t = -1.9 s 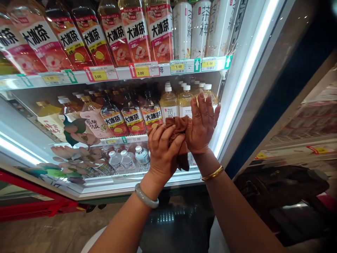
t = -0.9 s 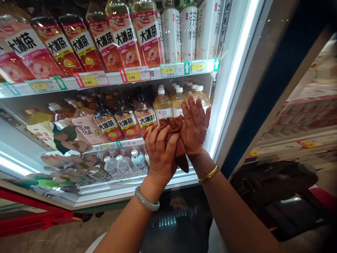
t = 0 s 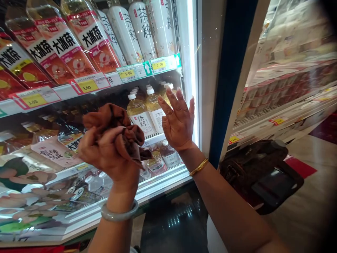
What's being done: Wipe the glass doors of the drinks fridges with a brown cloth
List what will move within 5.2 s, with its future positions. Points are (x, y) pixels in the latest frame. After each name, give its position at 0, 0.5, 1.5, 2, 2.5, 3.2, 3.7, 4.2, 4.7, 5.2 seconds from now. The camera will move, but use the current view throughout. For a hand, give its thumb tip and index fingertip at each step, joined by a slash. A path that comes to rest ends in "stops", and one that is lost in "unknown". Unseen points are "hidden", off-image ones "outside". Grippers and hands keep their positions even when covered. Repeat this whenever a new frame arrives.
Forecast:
brown cloth: (118, 130) (121, 133) (127, 141) (127, 147) (111, 151) (87, 158) (85, 171) (72, 175) (78, 172) (95, 162)
left hand: (136, 136)/(124, 128) (136, 138)/(129, 131) (140, 146)/(137, 140) (139, 152)/(136, 148) unknown
right hand: (164, 116)/(156, 98) (165, 118)/(157, 99) (165, 119)/(157, 98) (164, 120)/(158, 99) (164, 120)/(158, 98) (124, 144)/(112, 127) (102, 161)/(88, 148) (106, 160)/(88, 148) (106, 162)/(88, 150) (121, 150)/(100, 138)

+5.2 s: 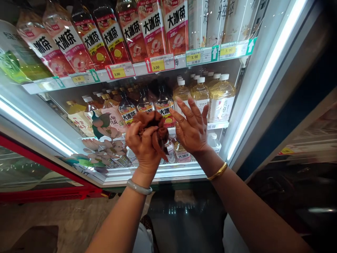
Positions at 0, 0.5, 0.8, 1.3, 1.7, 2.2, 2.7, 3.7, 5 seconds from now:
brown cloth: (153, 129) (162, 129) (180, 137) (189, 129) (206, 127) (222, 130) (227, 126) (222, 128) (189, 145)
left hand: (158, 134)/(157, 129) (169, 134)/(168, 129) (184, 141)/(186, 136) (194, 138)/(195, 128) (218, 151)/(218, 125) (230, 149)/(218, 118) (225, 143)/(211, 114) (222, 144)/(204, 115) (181, 153)/(170, 130)
right hand: (176, 125)/(168, 109) (179, 125)/(171, 110) (187, 125)/(180, 110) (192, 146)/(192, 129) (212, 136)/(211, 121) (221, 133)/(215, 128) (226, 128)/(221, 124) (225, 128)/(219, 122) (185, 148)/(182, 145)

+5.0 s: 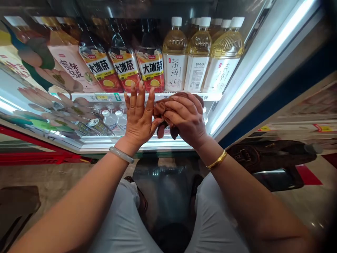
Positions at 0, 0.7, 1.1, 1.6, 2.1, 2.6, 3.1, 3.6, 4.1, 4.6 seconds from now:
brown cloth: (174, 111) (169, 92) (160, 93) (145, 88) (121, 78) outside hidden hidden hidden hidden
left hand: (164, 121)/(152, 91) (140, 114)/(121, 83) (137, 114)/(119, 83) (124, 115)/(104, 84) (112, 107)/(76, 74) (87, 61)/outside unknown
right hand: (169, 114)/(166, 110) (163, 100)/(161, 95) (155, 98)/(153, 93) (145, 99)/(140, 89) (125, 88)/(116, 81) outside unknown

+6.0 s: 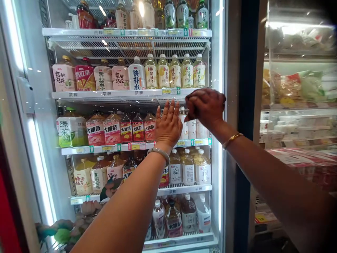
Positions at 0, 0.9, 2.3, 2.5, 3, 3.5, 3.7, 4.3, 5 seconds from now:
brown cloth: (203, 102) (194, 116) (198, 128) (200, 109) (200, 109) (197, 116) (204, 116) (182, 113) (168, 112)
left hand: (178, 120)/(178, 103) (180, 120)/(178, 103) (177, 120)/(177, 104) (176, 120)/(176, 104) (177, 121)/(176, 105) (172, 122)/(175, 106) (165, 122)/(168, 105) (149, 113)/(150, 95) (147, 112)/(148, 96)
right hand: (191, 107)/(190, 103) (182, 121)/(180, 112) (186, 131)/(183, 126) (189, 118)/(187, 112) (189, 118)/(187, 113) (187, 126)/(183, 121) (191, 123)/(190, 116) (168, 120)/(167, 113) (153, 124)/(150, 119)

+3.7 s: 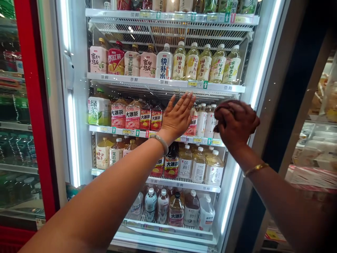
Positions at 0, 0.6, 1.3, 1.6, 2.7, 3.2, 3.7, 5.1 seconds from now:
brown cloth: (234, 114) (211, 107) (196, 103) (201, 103) (196, 104) (196, 98) (195, 86) (170, 100)
left hand: (190, 114)/(197, 96) (174, 102)/(179, 83) (173, 101)/(177, 84) (174, 102)/(178, 84) (173, 101)/(173, 83) (173, 102)/(174, 83) (171, 103)/(172, 84) (137, 105)/(140, 88)
right hand: (216, 119)/(217, 112) (192, 112)/(193, 104) (178, 113)/(175, 108) (186, 107)/(186, 100) (181, 107)/(182, 100) (180, 104)/(182, 96) (180, 90)/(183, 82) (154, 111)/(152, 107)

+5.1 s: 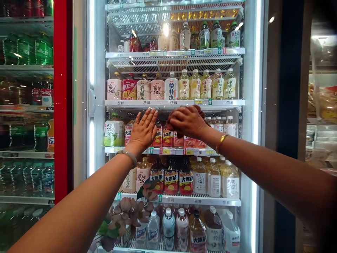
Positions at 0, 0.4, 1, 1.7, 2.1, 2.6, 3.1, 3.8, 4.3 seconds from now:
brown cloth: (185, 119) (172, 127) (166, 128) (163, 124) (157, 135) (166, 137) (179, 137) (201, 139) (209, 143)
left hand: (156, 126)/(157, 111) (149, 127)/(148, 112) (144, 129)/(144, 114) (137, 130)/(135, 115) (132, 136)/(132, 121) (143, 143)/(140, 128) (159, 138)/(156, 123) (161, 141)/(159, 126) (184, 139)/(184, 123)
right hand: (172, 131)/(169, 127) (159, 135)/(153, 133) (154, 136)/(149, 135) (149, 133)/(147, 131) (144, 147)/(140, 145) (153, 148)/(149, 145) (167, 147)/(163, 143) (187, 146)/(182, 143) (196, 148)/(193, 144)

